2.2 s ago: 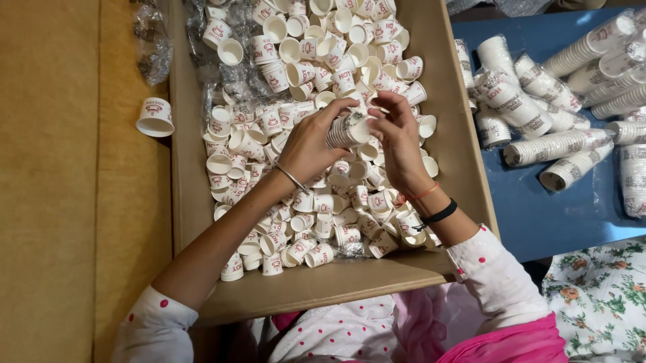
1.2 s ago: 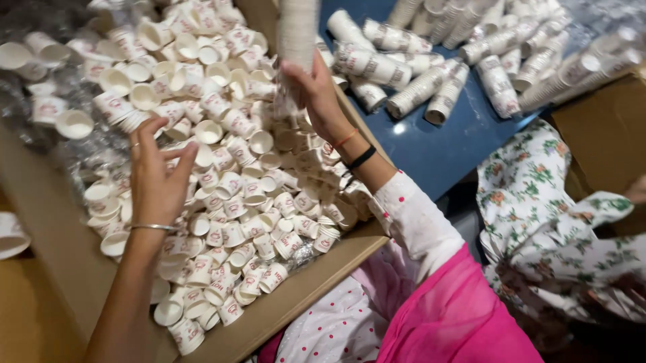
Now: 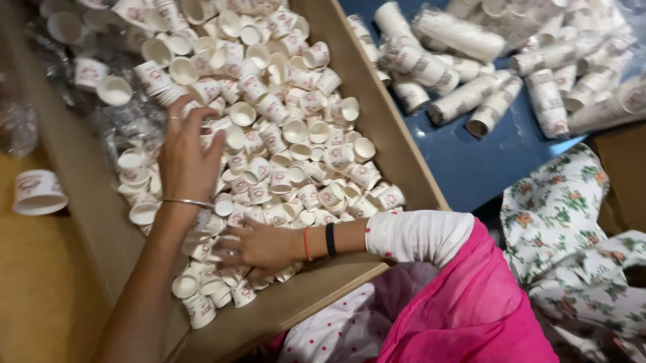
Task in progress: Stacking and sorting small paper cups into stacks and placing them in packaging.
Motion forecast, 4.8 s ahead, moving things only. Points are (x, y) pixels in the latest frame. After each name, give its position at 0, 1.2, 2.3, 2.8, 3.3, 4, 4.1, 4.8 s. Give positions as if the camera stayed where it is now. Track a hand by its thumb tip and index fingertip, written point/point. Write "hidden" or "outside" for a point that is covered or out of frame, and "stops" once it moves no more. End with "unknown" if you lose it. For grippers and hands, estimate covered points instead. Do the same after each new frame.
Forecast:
stack of nested paper cups: hidden hidden (218, 129) (222, 136) (219, 139) (216, 138) (219, 135) (196, 131)
small printed paper cup: hidden (223, 199) (242, 114) (246, 120) (227, 146) (227, 125) hidden hidden
left hand: (224, 134)/(216, 114) (213, 139)/(204, 135) (227, 131)/(215, 116) (240, 149)/(222, 119) (238, 155)/(224, 126) (241, 145)/(217, 119) (242, 141)/(220, 116) (212, 130)/(202, 127)
right hand: (255, 283)/(218, 264) (241, 209)/(214, 199) (238, 135)/(236, 106) (254, 125)/(246, 95) (233, 138)/(217, 130) (238, 127)/(245, 141) (236, 129)/(247, 142) (244, 181)/(225, 159)

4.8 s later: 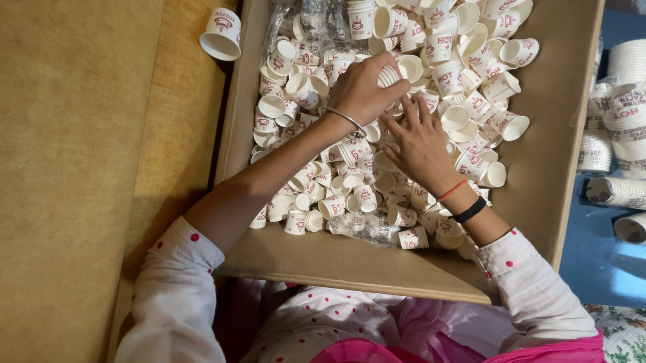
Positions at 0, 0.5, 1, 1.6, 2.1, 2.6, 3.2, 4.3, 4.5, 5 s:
stack of nested paper cups: (389, 75) (388, 77) (388, 77) (389, 80) (390, 81) (391, 84) (391, 85) (413, 87) (414, 87) (401, 72)
short stack of paper cups: hidden hidden hidden hidden (347, 180) (347, 180) (360, 179) (442, 142) (438, 145) (443, 91)
left hand: (406, 84)/(392, 74) (407, 86)/(393, 73) (408, 85)/(394, 73) (408, 88)/(393, 76) (411, 86)/(394, 76) (412, 73)/(395, 77) (413, 78)/(397, 81) (422, 116)/(427, 65) (424, 117)/(430, 63) (416, 94)/(402, 54)
right hand: (383, 145)/(385, 115) (381, 154)/(394, 144) (423, 110)/(439, 78) (395, 165)/(393, 117) (379, 203)/(358, 164) (377, 199)/(358, 178) (370, 194)/(348, 167) (450, 83)/(439, 68) (442, 92)/(432, 76) (470, 79)/(435, 82)

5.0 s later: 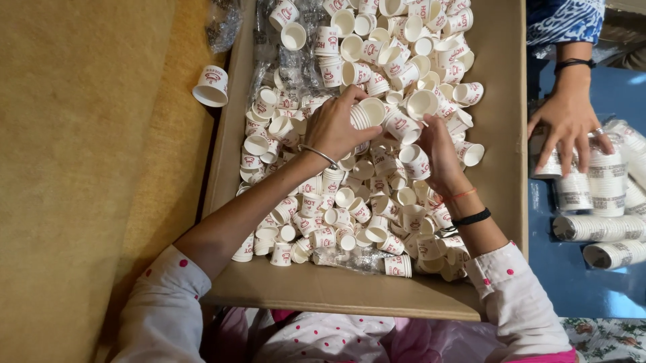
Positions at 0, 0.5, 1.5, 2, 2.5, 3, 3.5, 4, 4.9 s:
stack of nested paper cups: (365, 114) (362, 121) (366, 140) (371, 144) (374, 157) (368, 136) (371, 135) (379, 175) (351, 165)
short stack of paper cups: (402, 127) (392, 148) (381, 151) (391, 153) hidden hidden hidden hidden hidden
left hand: (380, 131)/(365, 100) (369, 135)/(363, 104) (358, 151)/(373, 125) (375, 164)/(378, 137) (381, 181)/(377, 143) (381, 150)/(370, 125) (384, 150)/(381, 117) (388, 191)/(386, 167) (346, 185)/(348, 167)
right hand: (425, 116)/(398, 121) (415, 126)/(394, 123) (383, 151)/(372, 145) (387, 155)/(380, 150) (376, 162)/(378, 155) (406, 123)/(404, 123) (417, 116)/(408, 120) (384, 137)/(373, 144) (367, 183)/(374, 139)

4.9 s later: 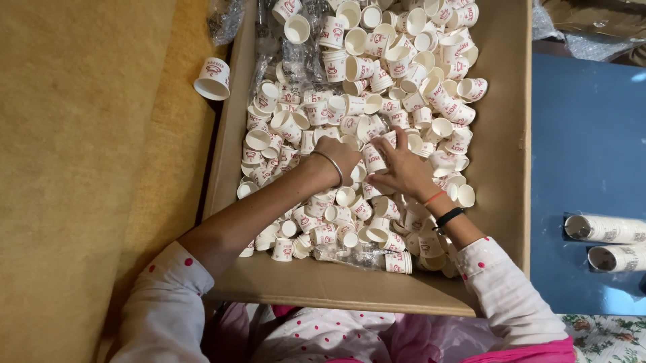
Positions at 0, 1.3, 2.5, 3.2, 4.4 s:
stack of nested paper cups: (353, 161) (376, 127) (382, 133) (375, 137) (386, 128)
left hand: (348, 182)/(350, 163) (385, 141)/(386, 106) (395, 149)/(393, 114) (383, 159)/(380, 122) (389, 131)/(387, 111)
right hand: (369, 179)/(377, 136) (410, 130)/(400, 108) (357, 177)/(368, 167) (419, 123)/(412, 120) (433, 111)/(424, 122)

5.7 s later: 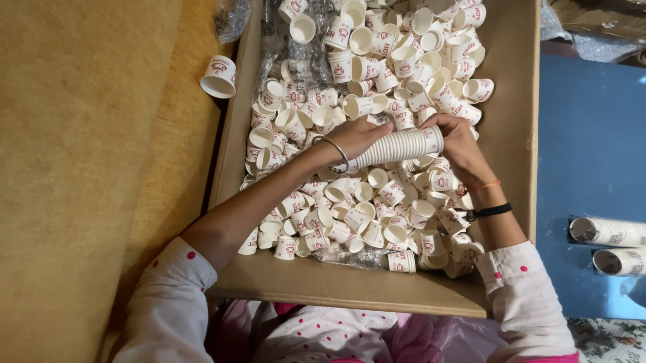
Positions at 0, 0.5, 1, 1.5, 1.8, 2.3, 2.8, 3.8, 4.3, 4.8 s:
stack of nested paper cups: (392, 148) (386, 128) (387, 123) (386, 123) (386, 123) (389, 132) (378, 131) (378, 137) (381, 138) (427, 114)
left hand: (391, 126)/(374, 150) (383, 100)/(389, 130) (378, 90)/(389, 126) (373, 89)/(378, 118) (374, 90)/(384, 134) (390, 109)/(391, 130) (377, 110)/(380, 128) (382, 117)/(361, 120) (383, 120)/(362, 114) (332, 103)/(322, 78)
right hand: (423, 134)/(421, 129) (437, 119)/(436, 111) (423, 157)/(427, 140) (421, 162)/(409, 142) (409, 152)/(414, 131) (382, 152)/(407, 109) (366, 155)/(419, 104) (361, 162)/(420, 104) (355, 169)/(426, 104) (394, 137)/(480, 91)

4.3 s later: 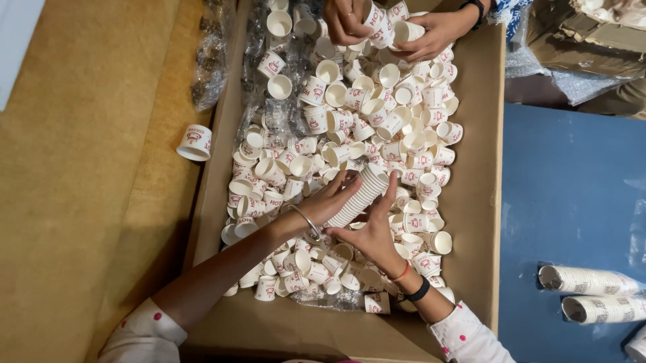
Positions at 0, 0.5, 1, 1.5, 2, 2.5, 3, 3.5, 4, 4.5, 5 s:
stack of nested paper cups: (355, 200) (399, 178) (404, 178) (390, 208) (379, 196) (383, 201) (375, 201) (368, 237) (382, 206) (418, 172) (430, 170)
clear plastic sleeve: hidden (287, 122) (303, 127) (334, 161) (333, 156) (327, 150) (331, 149) (326, 208) (321, 222) (342, 208) (350, 214)
left hand: (356, 182)/(341, 169) (308, 161)/(298, 138) (310, 138)/(302, 113) (310, 129)/(296, 113) (306, 126)/(286, 106) (301, 125)/(279, 107) (304, 128)/(287, 112) (354, 177)/(348, 171) (362, 199)/(365, 172) (352, 183)/(355, 185) (349, 194)/(359, 193)
right hand: (328, 232)/(395, 173) (368, 198)/(449, 157) (373, 197)/(458, 159) (395, 239)/(398, 157) (374, 218)/(399, 158) (386, 226)/(400, 154) (375, 225)/(392, 158) (373, 274)/(367, 177) (379, 244)/(399, 153) (401, 199)/(454, 142) (397, 192)/(498, 162)

